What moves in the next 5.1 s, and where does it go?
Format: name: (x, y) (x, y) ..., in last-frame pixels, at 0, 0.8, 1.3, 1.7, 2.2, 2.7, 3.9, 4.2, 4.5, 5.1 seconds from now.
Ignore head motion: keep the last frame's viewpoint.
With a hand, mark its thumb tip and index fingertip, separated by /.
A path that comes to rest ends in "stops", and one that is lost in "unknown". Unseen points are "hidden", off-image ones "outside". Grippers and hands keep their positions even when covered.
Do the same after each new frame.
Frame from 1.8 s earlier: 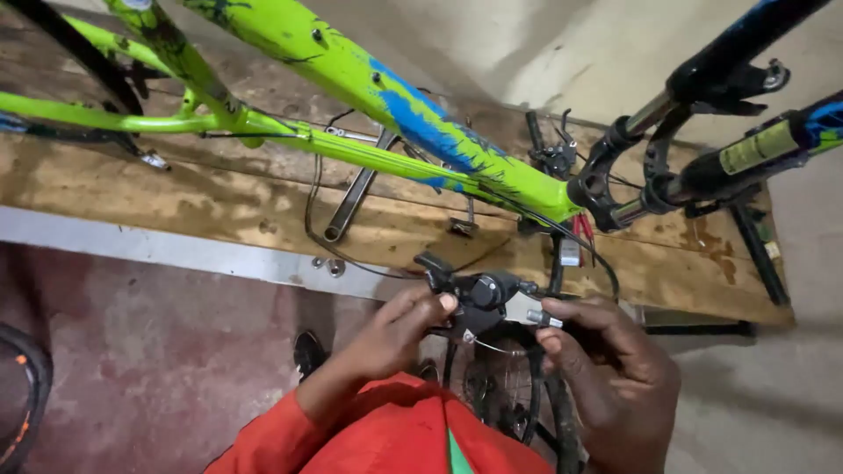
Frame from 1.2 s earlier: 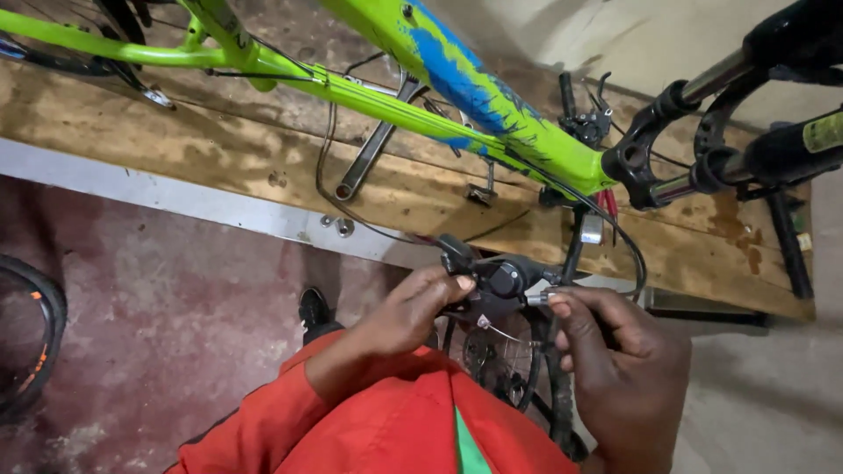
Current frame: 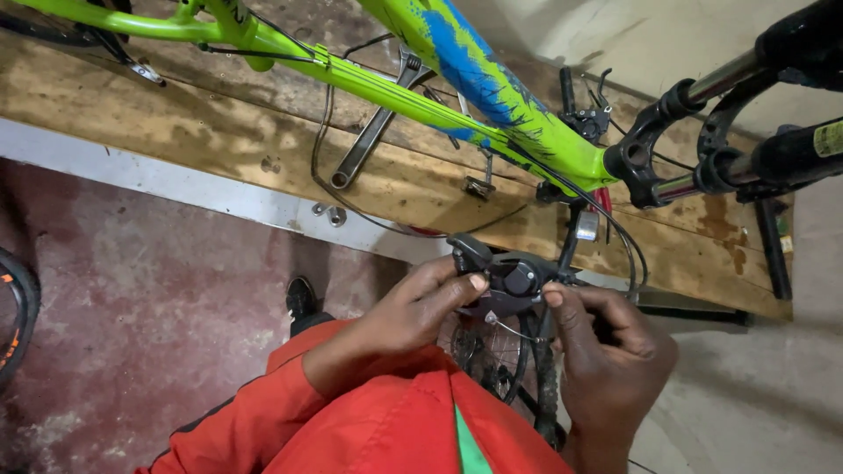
black bicycle shifter and brake lever unit: (510, 280) (517, 291) stops
small silver barrel adjuster: (544, 298) (557, 306) stops
left hand: (481, 280)/(477, 298) (486, 291)/(486, 306) (488, 296)/(491, 310) (487, 295)/(494, 306) (489, 294)/(494, 307) (489, 298)/(493, 309) (492, 302)/(487, 317) (491, 302)/(482, 316) (488, 301)/(490, 315) (488, 297)/(493, 306)
right hand: (555, 287)/(558, 289) (575, 308)/(566, 303) (568, 300)/(566, 329) (563, 300)/(559, 314) (566, 301)/(565, 301) (564, 298)/(562, 331) (570, 308)/(567, 321) stops

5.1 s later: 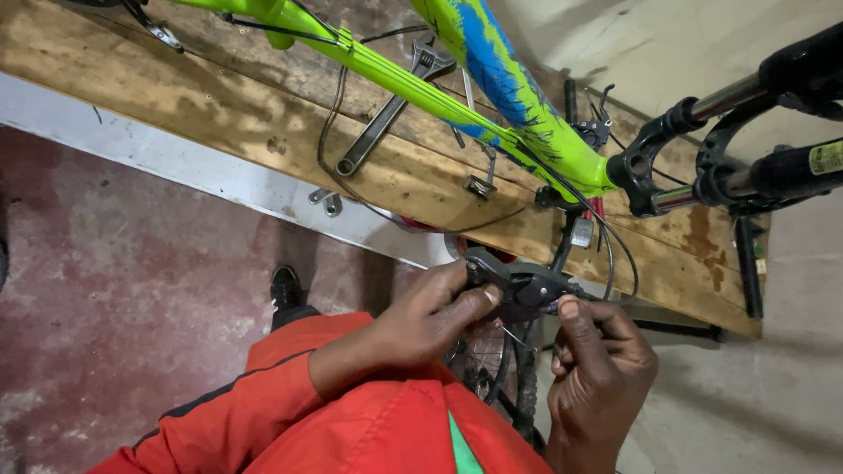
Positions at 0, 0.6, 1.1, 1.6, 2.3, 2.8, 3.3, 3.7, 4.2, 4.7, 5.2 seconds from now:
black bicycle shifter and brake lever unit: (523, 288) (527, 285) (529, 285) (530, 282) (531, 277) (508, 269) (503, 263) (504, 268) (501, 267) (456, 226) (431, 166)
small silver barrel adjuster: (556, 307) (555, 305) (558, 305) (567, 301) (564, 298) (546, 286) (541, 280) (543, 284) (535, 287) (497, 255) (471, 188)
left hand: (494, 287)/(497, 297) (497, 285)/(505, 290) (501, 284)/(505, 289) (503, 285)/(497, 294) (510, 292)/(518, 284) (524, 303)/(518, 262) (522, 298)/(511, 261) (524, 301)/(516, 262) (520, 299)/(501, 262) (463, 260)/(466, 221) (446, 193)/(437, 156)
right hand: (571, 302)/(565, 311) (568, 296)/(565, 301) (570, 293)/(569, 301) (580, 297)/(570, 334) (576, 292)/(568, 317) (562, 292)/(544, 304) (558, 280)/(548, 288) (558, 279)/(550, 298) (550, 281)/(537, 305) (510, 260)/(505, 259) (481, 192)/(478, 186)

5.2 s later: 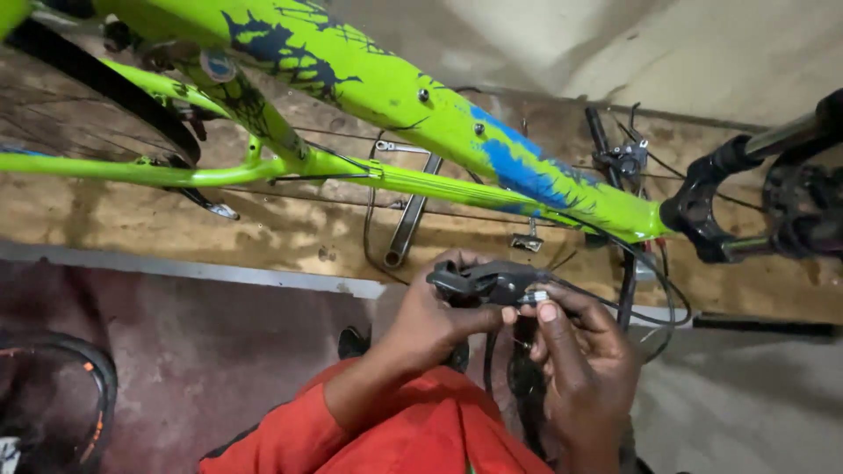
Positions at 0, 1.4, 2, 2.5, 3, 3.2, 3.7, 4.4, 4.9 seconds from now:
black bicycle shifter and brake lever unit: (490, 284) (531, 259) (531, 269) (523, 274) (528, 268) (529, 268) (530, 271) (531, 276) (535, 279)
small silver barrel adjuster: (535, 298) (571, 280) (560, 291) (563, 289) (565, 287) (568, 286) (566, 291) (571, 294) (573, 295)
left hand: (512, 314)/(493, 270) (547, 290)/(530, 243) (551, 301)/(527, 257) (547, 302)/(520, 262) (549, 299)/(521, 255) (552, 302)/(525, 254) (553, 304)/(525, 262) (551, 310)/(536, 275) (547, 313)/(531, 274)
right hand: (547, 304)/(540, 291) (577, 282)/(581, 289) (573, 286)/(580, 293) (565, 286)/(575, 291) (577, 290)/(582, 288) (576, 291)/(586, 293) (573, 292)/(591, 297) (582, 297)/(586, 295) (585, 298)/(589, 303)

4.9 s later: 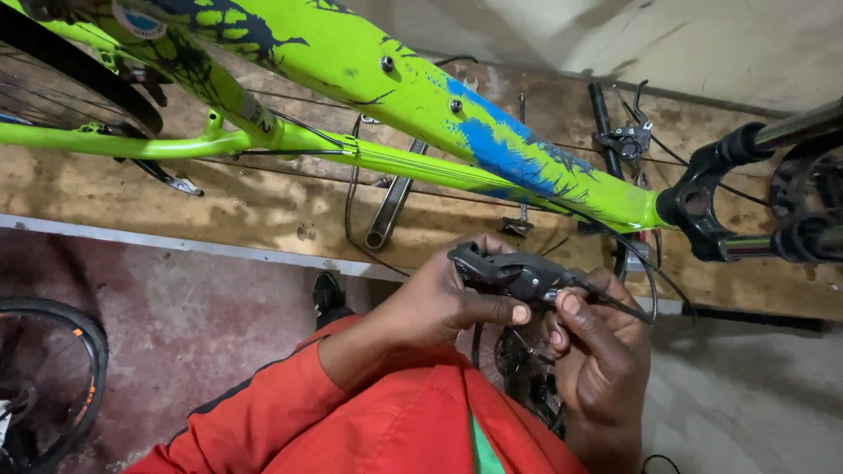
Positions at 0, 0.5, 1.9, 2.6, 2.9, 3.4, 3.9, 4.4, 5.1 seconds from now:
small silver barrel adjuster: (555, 295) (552, 299) (561, 289) (554, 291) (558, 290) (562, 298) (566, 298) (561, 303) (571, 302)
left hand: (525, 314)/(511, 270) (526, 315)/(506, 273) (532, 306)/(510, 264) (536, 307)/(513, 266) (535, 308)/(508, 266) (535, 315)/(512, 272) (541, 317)/(516, 275) (542, 320)/(521, 271) (548, 316)/(522, 272)
right hand: (567, 299)/(571, 303) (562, 296)/(572, 308) (570, 291)/(573, 307) (570, 286)/(565, 289) (568, 291)/(564, 289) (572, 297)/(569, 303) (572, 301)/(569, 301) (569, 299)/(577, 319) (587, 308)/(576, 307)

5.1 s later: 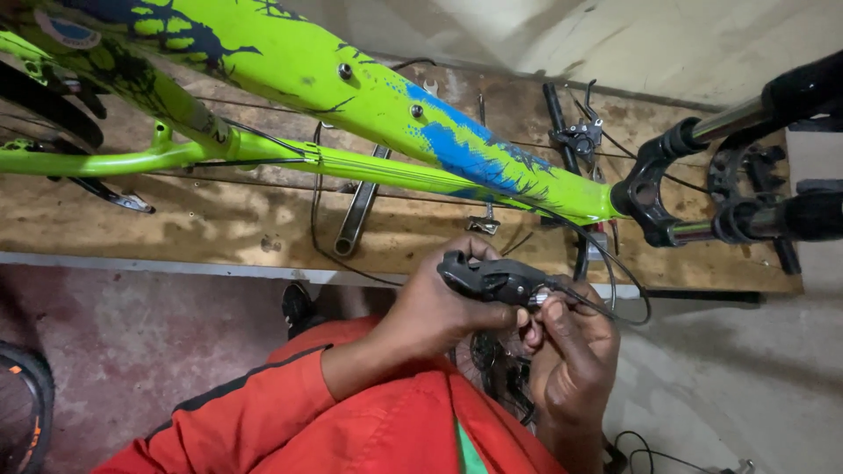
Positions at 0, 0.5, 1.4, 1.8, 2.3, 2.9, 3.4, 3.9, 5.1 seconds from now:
black bicycle shifter and brake lever unit: (498, 280) (499, 280) (503, 285) (504, 284) (507, 281) (508, 287) (510, 297) (510, 294) (528, 233)
small silver barrel adjuster: (540, 298) (538, 293) (538, 300) (538, 300) (547, 298) (547, 304) (549, 317) (549, 314) (559, 252)
left hand: (519, 313)/(492, 271) (518, 315)/(491, 271) (524, 320)/(492, 280) (522, 319)/(495, 277) (528, 322)/(501, 275) (524, 321)/(497, 280) (524, 338)/(504, 297) (521, 331)/(506, 293) (540, 265)/(521, 225)
right hand: (555, 302)/(545, 302) (551, 298)/(540, 298) (548, 292)/(539, 303) (552, 298)/(544, 303) (565, 297)/(551, 307) (546, 319)/(550, 296) (547, 326)/(542, 317) (541, 324)/(545, 316) (567, 244)/(556, 293)

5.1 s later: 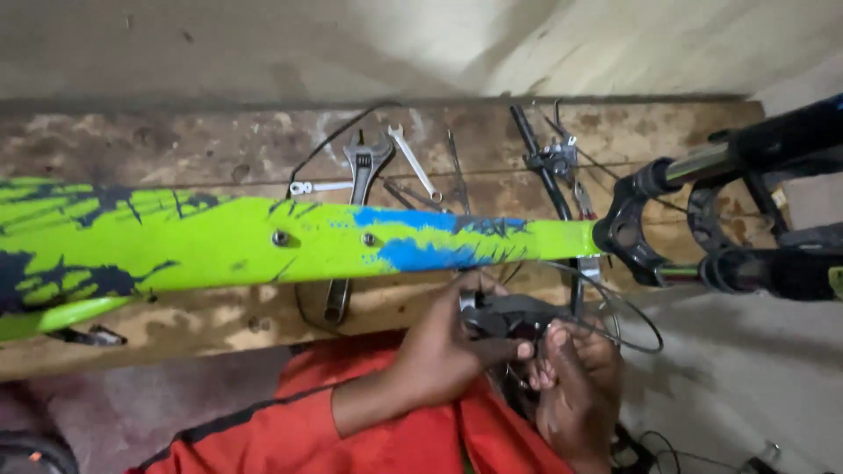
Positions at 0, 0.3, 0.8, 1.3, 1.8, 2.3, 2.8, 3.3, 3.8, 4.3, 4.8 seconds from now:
black bicycle shifter and brake lever unit: (512, 316) (520, 329) (512, 362) (510, 379) (514, 382) (511, 379) (510, 378) (513, 377) stops
small silver barrel adjuster: (548, 330) (558, 341) (556, 356) (553, 372) (555, 384) (558, 375) (547, 372) (553, 373) (556, 375) (558, 371) (558, 359)
left hand: (529, 352)/(504, 307) (533, 362)/(508, 313) (527, 398)/(496, 347) (532, 416)/(533, 392) (532, 416)/(522, 408) (534, 418)/(521, 379) (534, 416)/(523, 377) (526, 412)/(498, 358) (529, 415)/(504, 377) (511, 411)/(509, 368) (527, 415)/(499, 366)
right hand: (555, 323)/(551, 375) (568, 341)/(553, 360) (558, 356)/(544, 371) (574, 367)/(557, 393) (598, 402)/(573, 370) (583, 393)/(574, 364) (564, 372)/(546, 368) (564, 374)/(563, 380) (572, 379)/(557, 374) (570, 366)/(562, 370) (568, 363)/(558, 360)

